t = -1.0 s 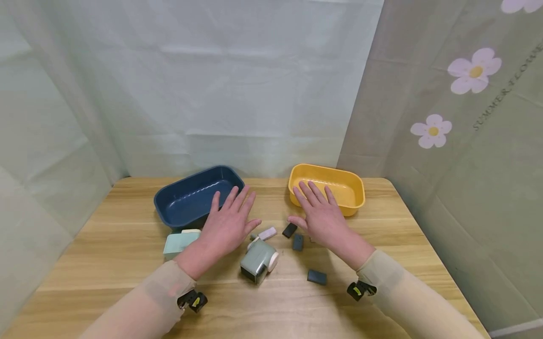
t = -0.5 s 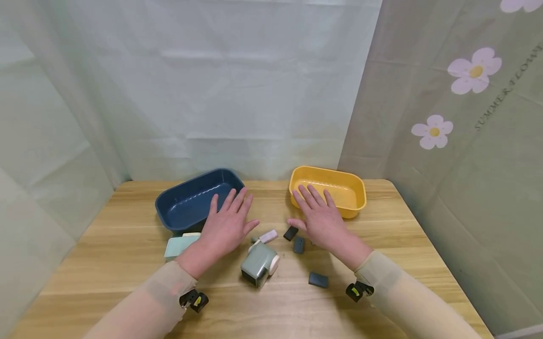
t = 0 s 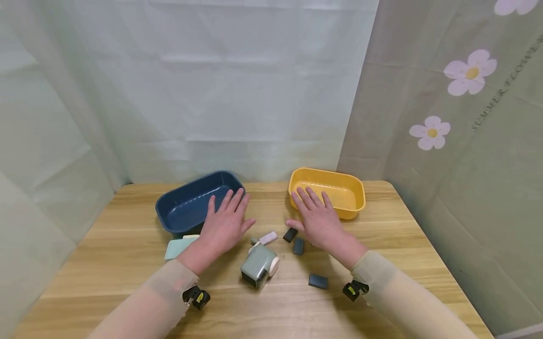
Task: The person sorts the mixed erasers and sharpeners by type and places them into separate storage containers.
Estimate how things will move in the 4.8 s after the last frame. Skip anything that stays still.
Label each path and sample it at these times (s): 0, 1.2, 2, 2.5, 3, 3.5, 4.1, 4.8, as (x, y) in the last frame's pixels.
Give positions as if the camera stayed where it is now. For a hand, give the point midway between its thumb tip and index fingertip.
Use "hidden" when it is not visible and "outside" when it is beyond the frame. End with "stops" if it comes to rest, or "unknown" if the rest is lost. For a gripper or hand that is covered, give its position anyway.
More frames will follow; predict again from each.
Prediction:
dark blue plastic bin: (199, 202) (199, 202) (199, 202) (205, 202) (210, 200) (215, 199) (220, 199) (227, 198)

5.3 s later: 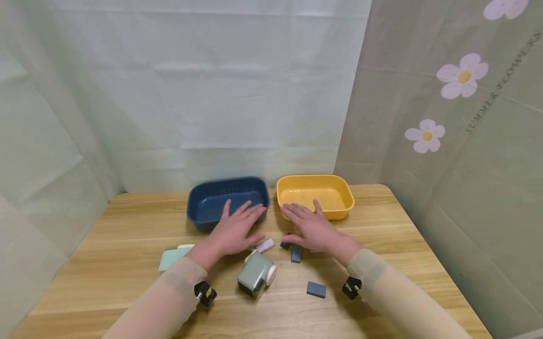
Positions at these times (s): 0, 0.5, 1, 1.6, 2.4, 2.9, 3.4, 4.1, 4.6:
left hand: (255, 222) (257, 221) (245, 216) (248, 221) (248, 219) (251, 221) (250, 228) (246, 239) (249, 250)

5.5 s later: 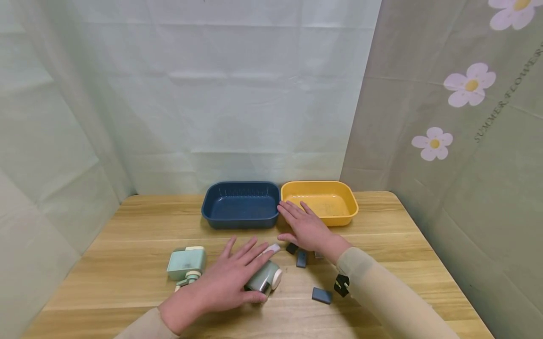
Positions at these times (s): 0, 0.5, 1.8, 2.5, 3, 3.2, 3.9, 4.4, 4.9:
gray-green pencil sharpener: (262, 278) (262, 278) (261, 278) (260, 277) (260, 266) (258, 258) (253, 230) (255, 216) (256, 203)
left hand: (263, 273) (259, 278) (263, 276) (264, 274) (261, 267) (259, 257) (254, 228) (254, 216) (255, 204)

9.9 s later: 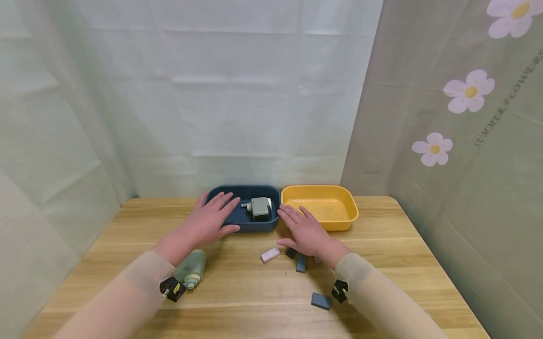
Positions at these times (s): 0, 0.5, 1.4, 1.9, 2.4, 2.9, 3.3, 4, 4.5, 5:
mint and cream pencil sharpener: (189, 266) (189, 266) (189, 266) (189, 266) (189, 266) (190, 266) (196, 262) (208, 257) (209, 254) (209, 253)
left hand: (229, 214) (220, 221) (202, 234) (195, 245) (189, 253) (190, 259) (197, 256) (211, 254) stops

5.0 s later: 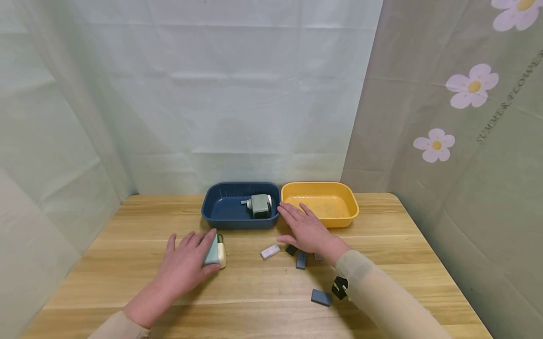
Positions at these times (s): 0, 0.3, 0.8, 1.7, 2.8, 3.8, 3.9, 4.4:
mint and cream pencil sharpener: (208, 250) (208, 251) (208, 250) (208, 243) (214, 214) (224, 192) stops
left hand: (208, 249) (206, 249) (207, 249) (207, 240) (211, 211) (221, 189) stops

